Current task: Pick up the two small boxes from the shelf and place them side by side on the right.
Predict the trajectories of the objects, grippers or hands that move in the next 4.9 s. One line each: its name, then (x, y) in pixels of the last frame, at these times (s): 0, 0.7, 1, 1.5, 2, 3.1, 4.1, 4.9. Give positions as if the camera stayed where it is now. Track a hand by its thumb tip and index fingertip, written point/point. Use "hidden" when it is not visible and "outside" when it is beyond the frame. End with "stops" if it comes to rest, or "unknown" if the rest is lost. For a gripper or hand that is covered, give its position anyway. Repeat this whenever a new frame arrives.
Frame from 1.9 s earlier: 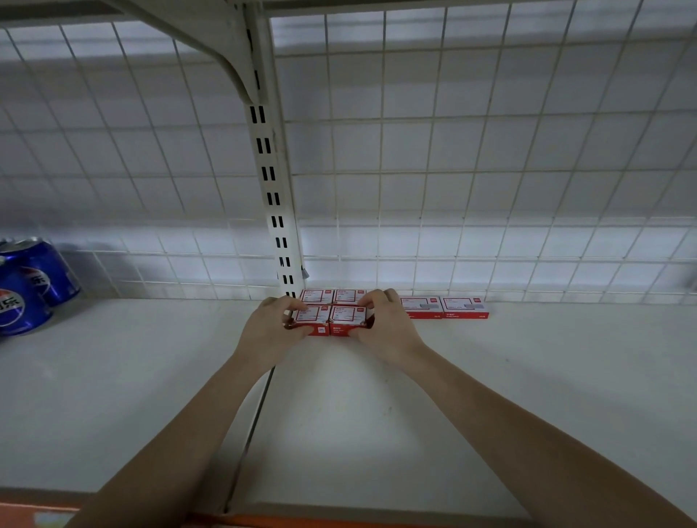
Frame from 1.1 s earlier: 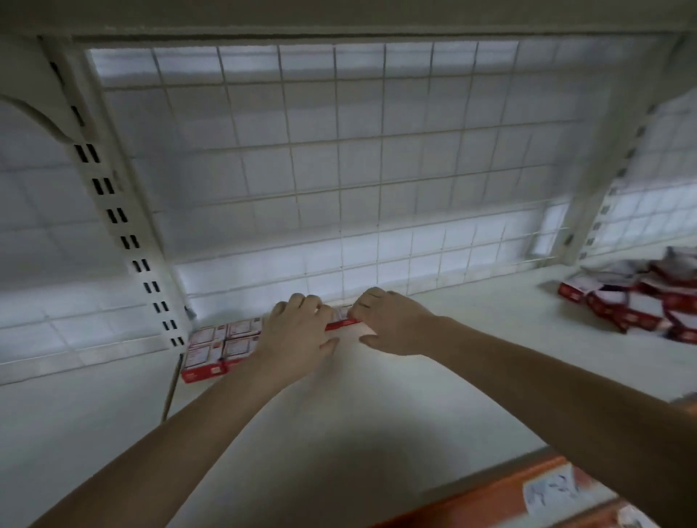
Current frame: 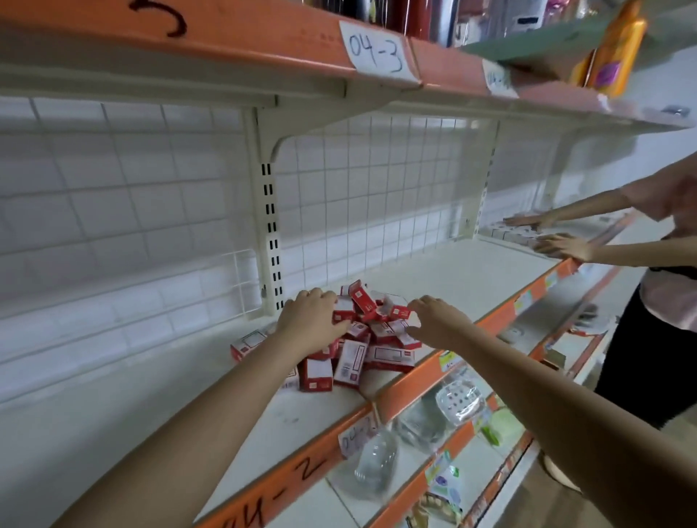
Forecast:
small red and white paper clip box: hidden (340, 306) (347, 307) (343, 349) (320, 393) (310, 395) (296, 393) (291, 390)
flat red and white staple box: (405, 333) (407, 329) (407, 324) (393, 349) (376, 382) (364, 370) (358, 376) (352, 378)
left hand: (352, 319)/(335, 300) (354, 317)/(324, 306) (352, 319)/(334, 295) (333, 369)/(332, 329) (299, 382)/(310, 383) (337, 416)/(313, 376) (309, 413)/(300, 372) (300, 387)/(280, 373)
right hand: (405, 327)/(409, 306) (396, 338)/(414, 338) (415, 337)/(412, 309) (400, 366)/(393, 333) (389, 402)/(378, 363) (376, 393)/(370, 354) (377, 354)/(362, 366) (366, 346)/(351, 364)

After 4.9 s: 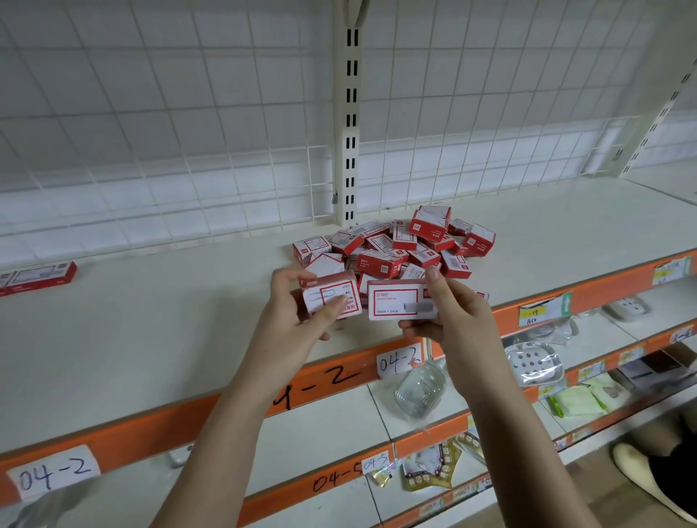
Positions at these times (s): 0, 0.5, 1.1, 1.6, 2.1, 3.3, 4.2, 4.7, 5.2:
small red and white paper clip box: (332, 296) (343, 300) (349, 296) (345, 283) (263, 297) outside outside outside outside
flat red and white staple box: (402, 300) (414, 295) (413, 287) (404, 288) (330, 294) outside outside outside outside
left hand: (342, 295)/(323, 275) (366, 315)/(353, 284) (353, 308)/(355, 280) (362, 310)/(364, 277) (271, 321)/(261, 287) outside outside outside outside
right hand: (427, 269)/(406, 286) (437, 265)/(415, 284) (437, 268)/(419, 277) (419, 279)/(406, 274) (338, 312)/(342, 280) outside outside outside outside

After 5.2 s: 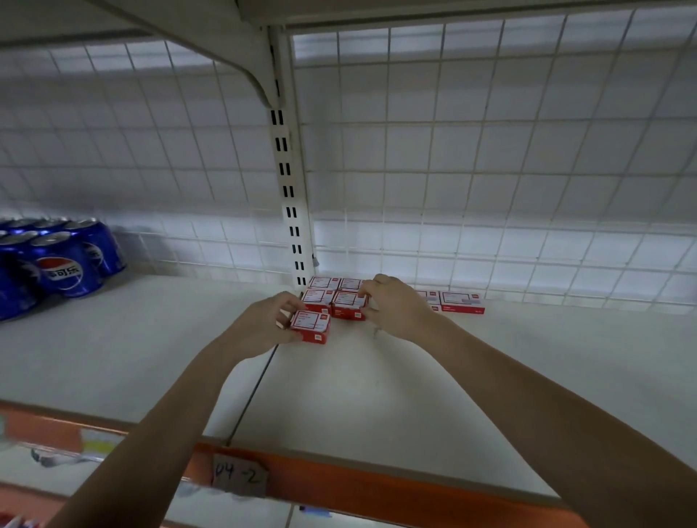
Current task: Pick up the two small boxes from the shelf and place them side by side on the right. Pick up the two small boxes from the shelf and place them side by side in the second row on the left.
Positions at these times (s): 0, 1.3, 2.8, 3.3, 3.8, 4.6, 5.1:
left hand: (305, 338)/(306, 310) (458, 312)/(438, 289) outside outside outside outside outside
right hand: (362, 304)/(360, 289) (473, 310)/(472, 284) outside outside outside outside outside

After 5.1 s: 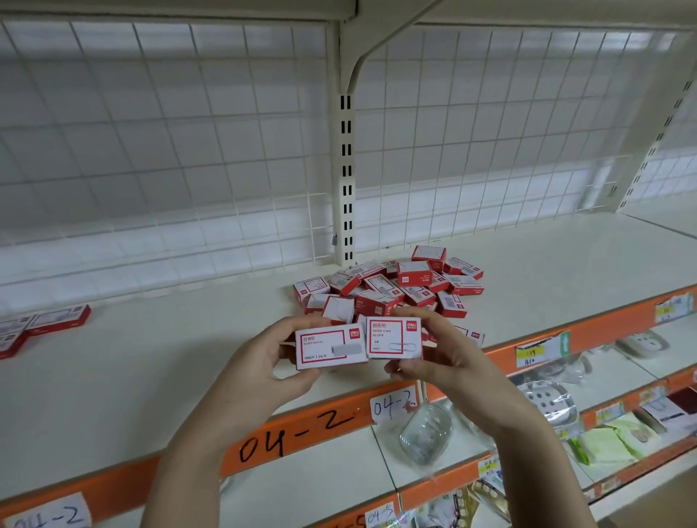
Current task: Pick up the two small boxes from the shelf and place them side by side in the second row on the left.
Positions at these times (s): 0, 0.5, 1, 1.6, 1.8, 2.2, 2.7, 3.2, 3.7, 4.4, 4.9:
flat red and white staple box: (331, 346) (222, 364) outside outside outside outside outside outside (58, 333) (50, 337) (49, 337)
small red and white paper clip box: (394, 337) (282, 343) (30, 346) outside outside outside outside stops
left hand: (324, 369)/(332, 322) (214, 393)/(222, 346) outside outside outside outside outside outside (35, 340)/(51, 313) (25, 338)/(40, 328) (104, 306)/(119, 295)
right hand: (400, 365)/(391, 316) (293, 371)/(293, 330) (70, 359)/(69, 326) outside outside outside outside outside (83, 314)/(106, 293) (88, 322)/(109, 301) (155, 311)/(166, 286)

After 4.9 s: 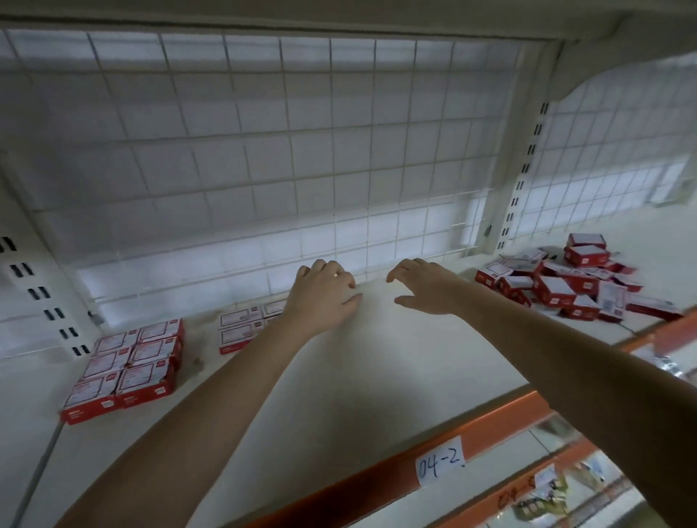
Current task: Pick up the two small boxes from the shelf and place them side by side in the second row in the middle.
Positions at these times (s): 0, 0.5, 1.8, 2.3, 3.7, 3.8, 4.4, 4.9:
small red and white paper clip box: hidden hidden (609, 276) (628, 282) (637, 294) (635, 293) (620, 292) (612, 299)
flat red and white staple box: hidden hidden (649, 279) (675, 268) (678, 292) (671, 293) (636, 293) (630, 296)
left hand: (360, 290)/(353, 282) (570, 278)/(544, 271) (619, 292)/(602, 258) (634, 299)/(623, 263) (651, 312)/(631, 276) (647, 311)/(630, 276) (642, 309)/(605, 276) (627, 317)/(601, 280)
right hand: (394, 294)/(387, 273) (602, 284)/(603, 258) (652, 293)/(647, 267) (686, 287)/(671, 256) outside/(682, 279) (695, 310)/(676, 279) (654, 289)/(644, 283) (638, 302)/(630, 265)

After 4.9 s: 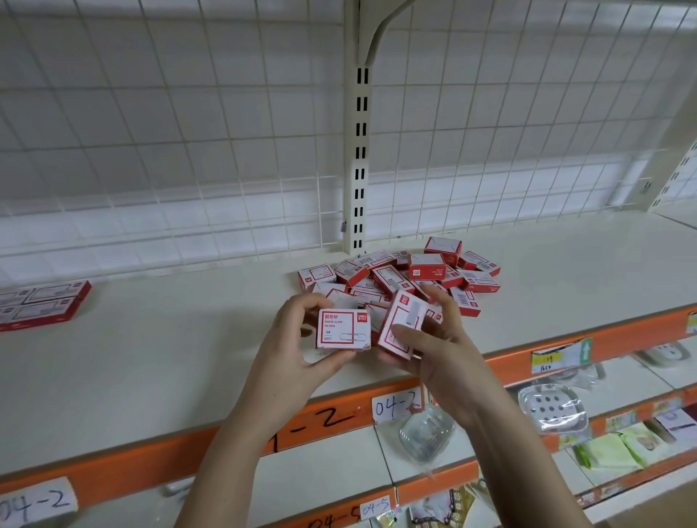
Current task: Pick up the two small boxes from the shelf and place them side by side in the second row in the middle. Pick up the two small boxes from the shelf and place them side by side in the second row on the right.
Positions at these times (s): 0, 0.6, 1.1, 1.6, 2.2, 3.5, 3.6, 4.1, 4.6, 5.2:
small red and white paper clip box: (343, 329) (298, 335) (137, 349) outside outside outside outside outside outside outside
flat red and white staple box: (402, 324) (360, 319) (227, 332) (25, 324) outside outside stops
left hand: (358, 353)/(333, 303) (314, 355)/(301, 318) (165, 370)/(131, 333) outside outside outside outside outside outside (89, 307)/(103, 282)
right hand: (390, 334)/(407, 285) (361, 323)/(371, 291) (233, 351)/(231, 315) (15, 335)/(23, 310) outside outside outside outside outside (125, 302)/(136, 266)

